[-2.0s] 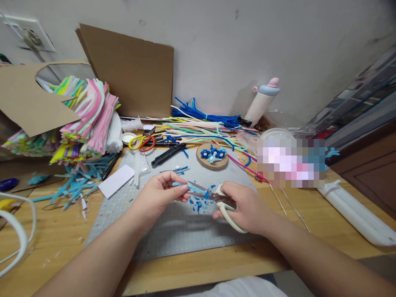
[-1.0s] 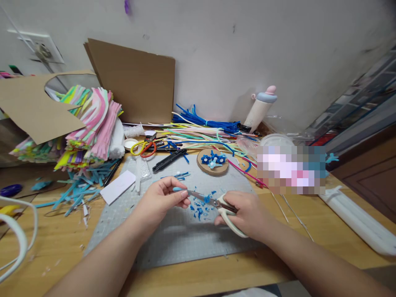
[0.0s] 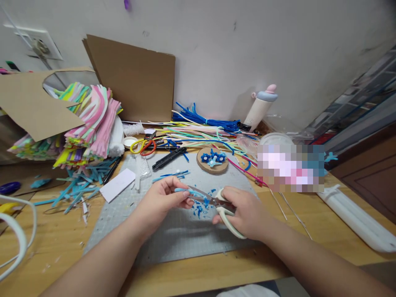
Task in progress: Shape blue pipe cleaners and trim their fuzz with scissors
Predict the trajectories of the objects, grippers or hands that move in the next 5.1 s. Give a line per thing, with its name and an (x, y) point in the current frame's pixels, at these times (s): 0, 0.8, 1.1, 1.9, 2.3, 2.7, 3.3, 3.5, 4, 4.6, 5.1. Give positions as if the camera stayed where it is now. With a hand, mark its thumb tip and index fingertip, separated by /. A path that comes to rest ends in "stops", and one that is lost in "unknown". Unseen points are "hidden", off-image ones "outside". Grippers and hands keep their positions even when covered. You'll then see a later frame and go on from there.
light blue pipe cleaner piece: (187, 192) (186, 192) (186, 191) (181, 185) stops
left hand: (193, 192)/(186, 191) (192, 192)/(185, 190) (192, 192)/(185, 189) (186, 186)/(184, 185) (188, 186)/(185, 187) (187, 185)/(184, 187) (186, 182)/(184, 184) (187, 183)/(184, 182) (188, 188)/(188, 190) (187, 188)/(186, 189) (188, 187)/(186, 187)
right hand: (214, 216)/(225, 209) (214, 216)/(226, 211) (214, 216)/(226, 212) (220, 207)/(228, 203) (221, 205)/(226, 201) (219, 210)/(227, 205) (215, 214)/(226, 208) (215, 214)/(227, 209) (215, 214)/(226, 205) (213, 217)/(228, 210) (214, 217)/(228, 211)

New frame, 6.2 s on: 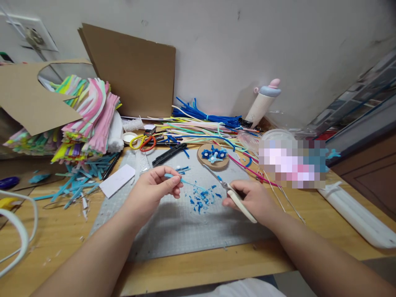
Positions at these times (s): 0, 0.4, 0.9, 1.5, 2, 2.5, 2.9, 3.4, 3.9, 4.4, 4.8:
white-handled scissors: (226, 186) (218, 195) (220, 194) (217, 194) (214, 195) (213, 196) (213, 196) (220, 189) (217, 193) stops
light blue pipe cleaner piece: (177, 179) (181, 182) (180, 180) (187, 185) (191, 186) (190, 186) (190, 186) (185, 183) (176, 175) (170, 175) (169, 177)
left hand: (184, 178)/(181, 181) (186, 183)/(186, 181) (187, 181)/(183, 179) (193, 185)/(190, 183) (199, 189)/(193, 188) (197, 188)/(191, 188) (195, 188)/(190, 187) (192, 184)/(187, 183) (182, 174)/(177, 173) (188, 179)/(178, 174) (186, 177)/(180, 178)
right hand: (220, 201)/(235, 204) (216, 210)/(227, 204) (219, 204)/(228, 200) (215, 207)/(226, 200) (211, 210)/(220, 201) (209, 211)/(222, 204) (211, 209)/(224, 206) (216, 201)/(232, 203) (216, 206)/(225, 200) (215, 206)/(223, 201) (216, 204)/(223, 198)

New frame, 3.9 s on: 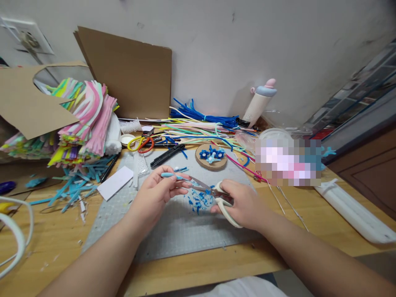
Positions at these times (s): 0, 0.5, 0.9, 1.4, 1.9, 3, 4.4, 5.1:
left hand: (180, 175)/(174, 174) (185, 180)/(176, 175) (184, 178)/(177, 179) (189, 182)/(182, 184) (189, 183)/(183, 184) (188, 183)/(184, 182) (187, 179)/(187, 183) (184, 176)/(182, 177)

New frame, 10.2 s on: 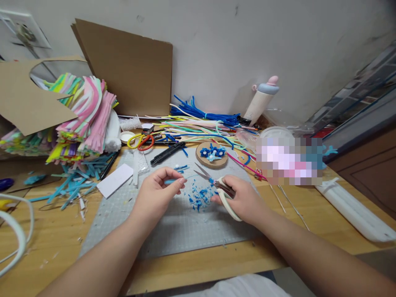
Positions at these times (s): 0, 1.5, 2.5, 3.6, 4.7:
white-handled scissors: (217, 184) (215, 191) (213, 195) (215, 189) (217, 188)
light blue pipe cleaner piece: (174, 181) (175, 187) (172, 173) (169, 171) (168, 169)
left hand: (187, 178)/(182, 179) (184, 188)/(184, 193) (178, 173)/(173, 175) (175, 168)/(177, 170) (175, 167)/(176, 168)
right hand: (213, 197)/(225, 196) (218, 197)/(227, 195) (212, 206)/(226, 205) (217, 198)/(224, 197) (217, 196)/(226, 194)

